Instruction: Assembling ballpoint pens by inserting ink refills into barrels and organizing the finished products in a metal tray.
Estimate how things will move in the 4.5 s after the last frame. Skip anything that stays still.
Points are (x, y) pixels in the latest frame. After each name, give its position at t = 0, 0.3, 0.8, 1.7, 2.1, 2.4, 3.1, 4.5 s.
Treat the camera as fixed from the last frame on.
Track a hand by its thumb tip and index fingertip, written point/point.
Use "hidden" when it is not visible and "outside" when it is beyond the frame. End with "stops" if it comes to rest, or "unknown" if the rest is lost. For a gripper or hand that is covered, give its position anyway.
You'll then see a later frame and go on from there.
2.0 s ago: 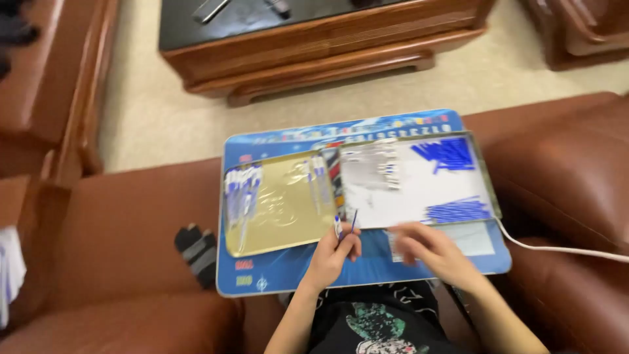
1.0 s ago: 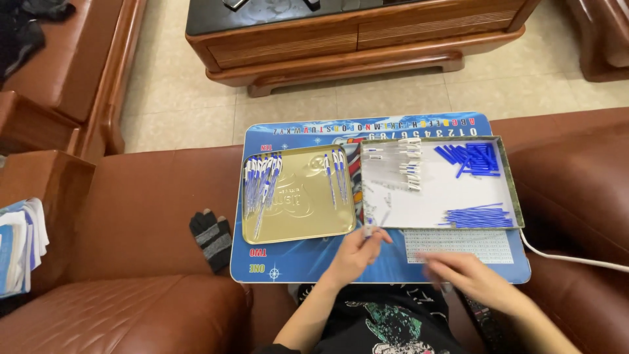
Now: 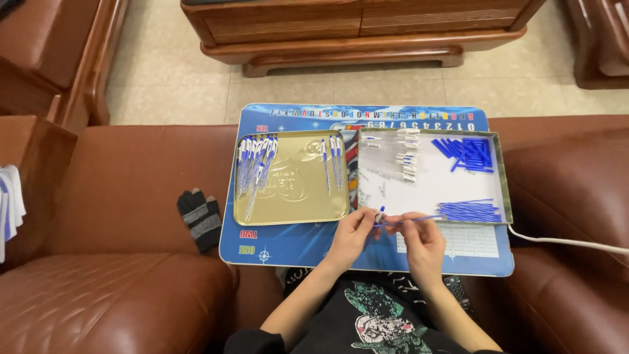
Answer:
clear pen barrel with white clip: (378, 220) (373, 224) (374, 231) (373, 220) (367, 199) (367, 198) (368, 205) (369, 224)
thin blue ink refill: (408, 220) (410, 231) (409, 236) (398, 253) (404, 240) (410, 241) (403, 225) hidden
left hand: (372, 211)/(384, 222) (377, 215)/(383, 208) (375, 218)/(374, 211) (369, 214)/(365, 210) (357, 193)/(354, 187) (359, 192)/(356, 186) (368, 202)/(360, 197) (378, 222)/(384, 214)
right hand: (408, 221)/(405, 216) (404, 229)/(403, 226) (395, 233)/(398, 231) (383, 229)/(375, 228) (386, 211)/(377, 212) (384, 212)/(380, 213) (377, 210)/(375, 210) (477, 168)/(479, 161)

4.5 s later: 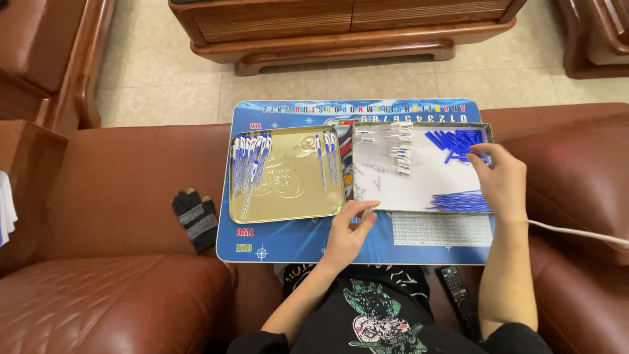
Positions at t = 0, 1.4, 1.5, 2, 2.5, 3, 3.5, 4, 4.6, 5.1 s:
clear pen barrel with white clip: (365, 215) (379, 209) (383, 206) (380, 176) (392, 128) (394, 127) hidden hidden hidden hidden
thin blue ink refill: hidden (407, 226) hidden hidden hidden hidden hidden (382, 177) (428, 147) (463, 177)
thin blue ink refill: hidden hidden hidden (372, 191) (361, 175) (360, 173) (365, 179) (333, 177) hidden hidden
left hand: (374, 213)/(380, 206) (356, 183)/(359, 181) (360, 188)/(363, 185) (373, 201)/(370, 194) (359, 198)/(358, 194) (358, 196)/(359, 191) (352, 198)/(352, 193) (324, 195)/(326, 193) (364, 196)/(370, 190) (334, 190)/(344, 187)
right hand: (470, 156)/(472, 150) (375, 216)/(370, 193) (375, 208)/(370, 197) (377, 168)/(376, 159) (393, 134)/(384, 128) (382, 128)/(379, 128) (376, 166)/(370, 157) (367, 184)/(361, 182) (440, 163)/(430, 150) (466, 176)/(466, 174)

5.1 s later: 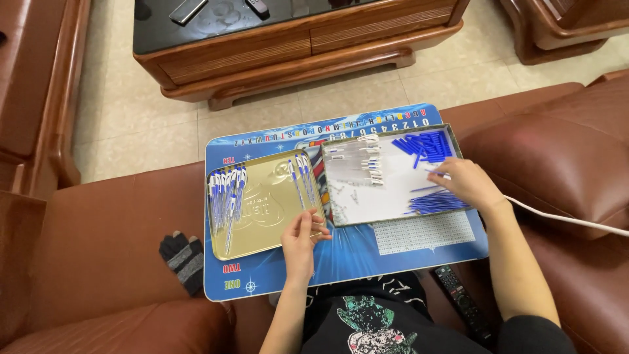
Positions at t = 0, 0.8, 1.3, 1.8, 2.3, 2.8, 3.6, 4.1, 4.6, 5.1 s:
thin blue ink refill: hidden hidden hidden hidden (356, 211) (339, 199) (298, 204) (381, 192) (371, 191) (353, 201)
clear pen barrel with white clip: hidden hidden hidden hidden hidden hidden hidden (241, 191) (337, 216) (345, 214)
left hand: (306, 214)/(316, 209) (305, 220)/(316, 216) (309, 220)/(321, 218) (309, 221)/(320, 220) (312, 223)/(323, 222) (254, 214)/(248, 210) (204, 255)/(182, 253) (255, 199)/(247, 185) (328, 225)/(334, 214) (342, 224)/(344, 218)
right hand: (431, 178)/(432, 177) (427, 165)/(429, 161) (437, 152)/(437, 148) (425, 166)/(424, 161) (354, 216)/(349, 210) (335, 202)/(333, 210) (300, 213)/(293, 220) (378, 201)/(365, 207) (361, 208)/(350, 201) (349, 218)/(343, 213)

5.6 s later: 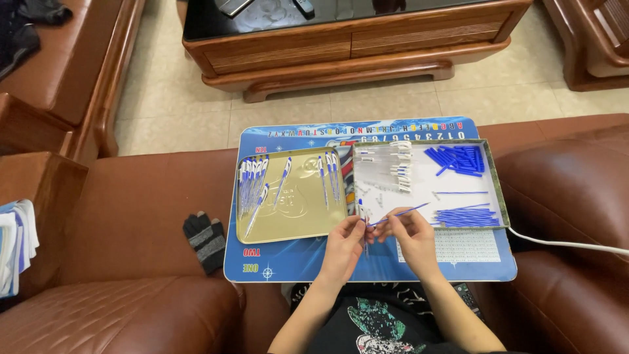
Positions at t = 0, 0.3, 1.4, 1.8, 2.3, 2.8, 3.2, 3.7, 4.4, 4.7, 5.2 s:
thin blue ink refill: (399, 214) (399, 221) (388, 237) (391, 227) (394, 228) (398, 232) (431, 233) hidden hidden hidden (420, 229)
clear pen barrel with white clip: (364, 224) (361, 225) (364, 224) (364, 227) (367, 231) (376, 234) (388, 235) (375, 227) (368, 228) (381, 251) (387, 220)
blue plastic pen plunger: hidden hidden hidden hidden hidden hidden (398, 226) (493, 155) (452, 151) (453, 153) hidden
left hand: (364, 221)/(366, 219) (362, 223)/(362, 216) (362, 222)/(358, 214) (367, 228)/(358, 218) (372, 231)/(364, 222) (382, 240)/(376, 231) (390, 242)/(389, 233) (374, 235)/(374, 227) (370, 234)/(367, 214) (368, 231)/(370, 222) (360, 220)/(362, 217)
right hand: (391, 218)/(386, 215) (386, 225)/(386, 222) (373, 229)/(367, 225) (374, 227)/(369, 225) (380, 226)/(374, 226) (379, 235)/(374, 227) (400, 224)/(392, 221) (496, 150)/(487, 145) (453, 155)/(448, 149) (448, 157)/(447, 149) (382, 226)/(379, 210)

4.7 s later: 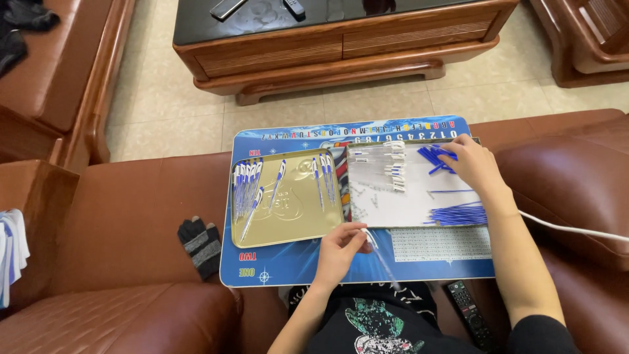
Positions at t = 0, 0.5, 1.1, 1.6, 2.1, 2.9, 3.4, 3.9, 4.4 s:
thin blue ink refill: hidden (417, 231) (410, 223) (462, 225) (425, 211) (387, 196) (376, 207) (397, 221) (447, 210)
clear pen barrel with white clip: (378, 254) (384, 223) (382, 211) (440, 198) (407, 210) hidden hidden hidden hidden
thin blue ink refill: hidden hidden hidden (380, 221) (373, 219) (338, 205) (336, 203) hidden hidden
left hand: (365, 235)/(367, 225) (357, 223)/(359, 220) (376, 239)/(376, 231) (375, 238)/(374, 231) (371, 237)/(371, 229) (343, 224)/(345, 219) (341, 223)/(345, 218) (370, 233)/(370, 216) (361, 230)/(372, 230)
right hand: (443, 158)/(441, 150) (379, 229)/(376, 213) (376, 219)/(376, 211) (430, 202)/(426, 198) (382, 212)/(377, 206) (374, 202)/(378, 197) (369, 210)/(369, 209) (389, 218)/(376, 208) (457, 218)/(458, 217)

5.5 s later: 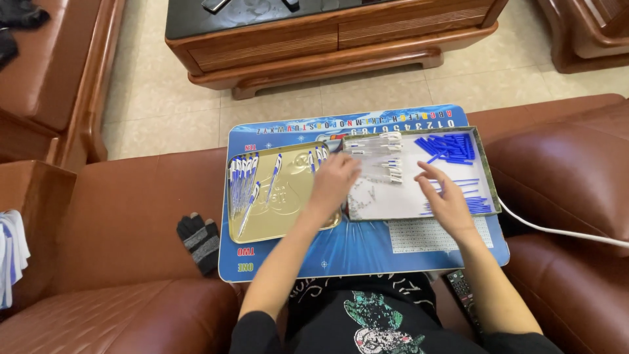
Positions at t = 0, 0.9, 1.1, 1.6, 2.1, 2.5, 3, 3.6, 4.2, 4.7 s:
thin blue ink refill: hidden (433, 182) (424, 180) (397, 165) (392, 222) (383, 230) (383, 235) (392, 224) (407, 228) (514, 206)
clear pen barrel with white clip: (313, 165) hidden hidden (309, 158) (364, 222) (351, 224) (356, 227) (362, 235) (373, 234) (379, 235)
blue plastic pen plunger: hidden hidden hidden hidden hidden hidden hidden hidden (375, 227) (459, 201)
left hand: (358, 171)/(359, 164) (341, 156)/(341, 151) (318, 160)/(315, 155) (311, 170)/(308, 154) (357, 216)/(360, 204) (342, 218)/(344, 206) (351, 223)/(351, 210) (358, 228)/(355, 217) (378, 236)/(374, 231) (380, 240)/(381, 232)
right hand: (419, 182)/(416, 164) (420, 186)/(414, 182) (420, 173)/(402, 177) (382, 169)/(370, 179) (375, 220)/(363, 218) (368, 230)/(359, 227) (363, 231)/(357, 223) (382, 222)/(371, 230) (377, 232)/(370, 227) (471, 194)/(467, 199)

